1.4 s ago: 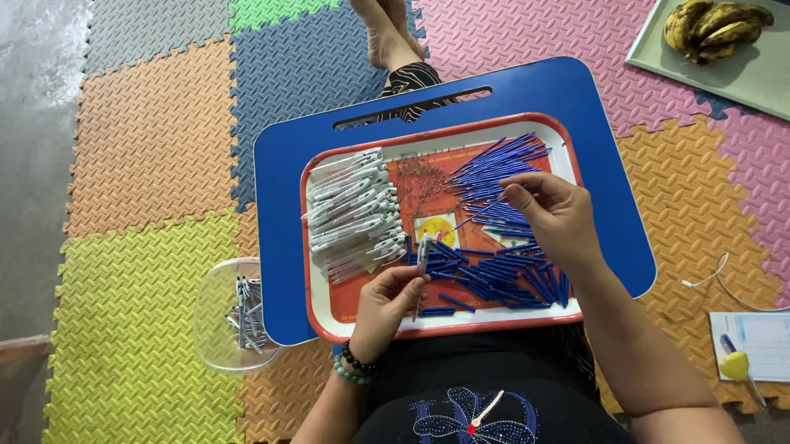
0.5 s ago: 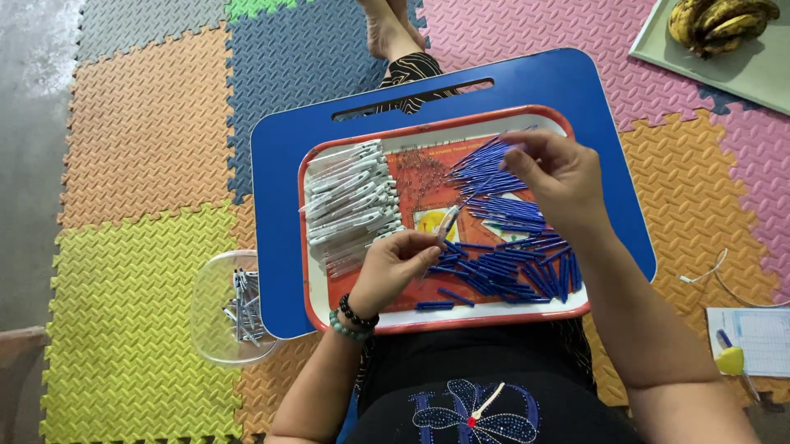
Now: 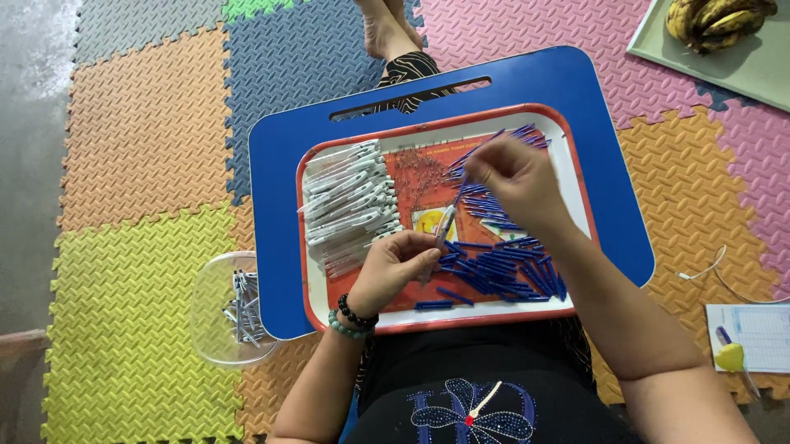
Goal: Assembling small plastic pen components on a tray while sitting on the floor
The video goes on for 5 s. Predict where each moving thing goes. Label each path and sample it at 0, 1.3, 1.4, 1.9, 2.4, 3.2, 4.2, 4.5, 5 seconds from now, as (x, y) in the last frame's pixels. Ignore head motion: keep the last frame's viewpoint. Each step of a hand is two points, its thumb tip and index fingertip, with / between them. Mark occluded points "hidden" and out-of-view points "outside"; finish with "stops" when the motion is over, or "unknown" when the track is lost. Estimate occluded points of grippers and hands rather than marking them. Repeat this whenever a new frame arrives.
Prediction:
white and clear pen barrel: (439, 239) (428, 256) (430, 257) (426, 265) (428, 261) (427, 264) stops
left hand: (438, 252)/(438, 241) (429, 272)/(426, 257) (429, 274)/(428, 259) (419, 282)/(420, 270) stops
right hand: (469, 164)/(469, 160) (465, 227)/(461, 222) (463, 226)/(460, 210) (452, 226)/(450, 225) (449, 231)/(450, 216) (453, 233)/(440, 228) (450, 238)/(454, 251) (452, 238)/(456, 252) (447, 231)/(467, 256)

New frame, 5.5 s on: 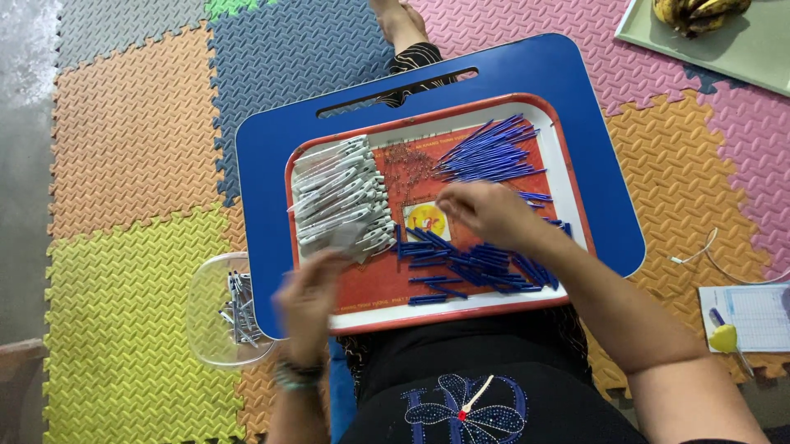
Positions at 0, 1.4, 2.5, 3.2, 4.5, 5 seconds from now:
white and clear pen barrel: hidden (426, 269) (423, 269) (405, 258) (407, 261) (412, 261)
left hand: (338, 263)/(340, 251) (420, 279)/(426, 260) (419, 280)/(426, 260) (407, 270)/(410, 254) (409, 271)/(411, 252) (413, 273)/(415, 253)
right hand: (443, 207)/(441, 204) (433, 249)/(433, 236) (432, 256)/(434, 250) (437, 219)/(403, 193) (508, 194)/(503, 184) (456, 238)/(447, 228)

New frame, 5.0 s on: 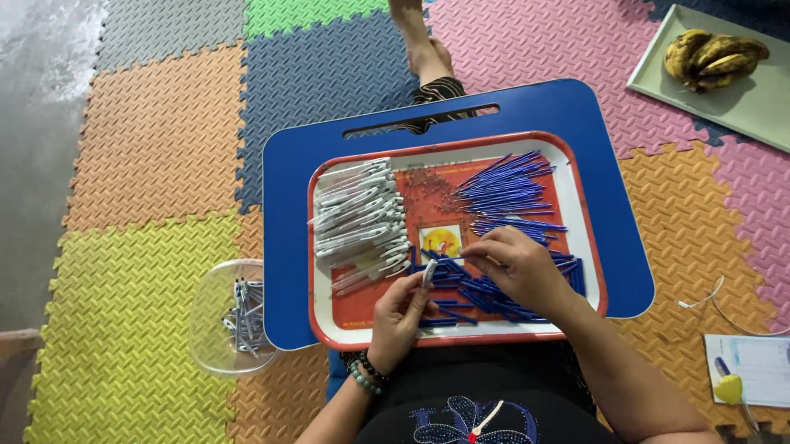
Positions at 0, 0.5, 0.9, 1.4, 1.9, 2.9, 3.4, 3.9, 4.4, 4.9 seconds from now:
white and clear pen barrel: (426, 281) (432, 282) (427, 285) (415, 286) (418, 291) (436, 300) (439, 305) (441, 306) (444, 297) (440, 291)
thin blue ink refill: (458, 257) (447, 250) (439, 248) hidden hidden hidden hidden hidden hidden hidden
short blue pen plunger: hidden hidden hidden hidden (453, 272) (446, 270) (446, 281) (449, 282) (458, 261) (462, 251)
left hand: (426, 293)/(429, 274) (432, 294)/(433, 278) (422, 288)/(431, 268) (417, 295)/(413, 264) (425, 302)/(407, 262) (440, 310)/(434, 274) (441, 313)/(438, 279) (442, 312)/(439, 283) (441, 308)/(447, 289) (436, 302)/(442, 286)
right hand: (471, 262)/(463, 252) (451, 249)/(454, 239) (440, 240)/(444, 235) (456, 231)/(450, 219) (463, 275)/(460, 265) (457, 268)/(450, 260) (454, 286)/(447, 274) (448, 296)/(437, 270) (451, 282)/(445, 243) (453, 272)/(450, 230)

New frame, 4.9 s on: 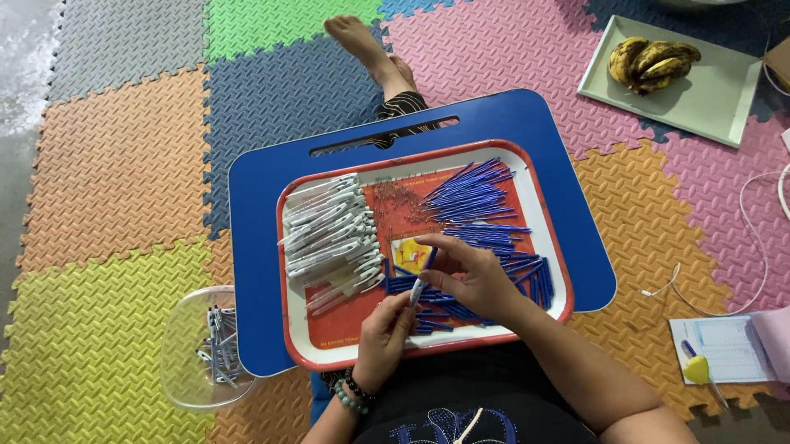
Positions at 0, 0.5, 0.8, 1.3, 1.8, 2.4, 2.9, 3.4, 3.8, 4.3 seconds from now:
right hand: (424, 280)/(417, 239) (430, 243)/(424, 234) (431, 245)/(424, 242) (440, 248)/(431, 246) (443, 250)/(436, 248) (448, 255)/(439, 254) (450, 259)/(440, 259) (452, 261)/(441, 261) (440, 271)/(435, 262) (444, 266)/(438, 258)

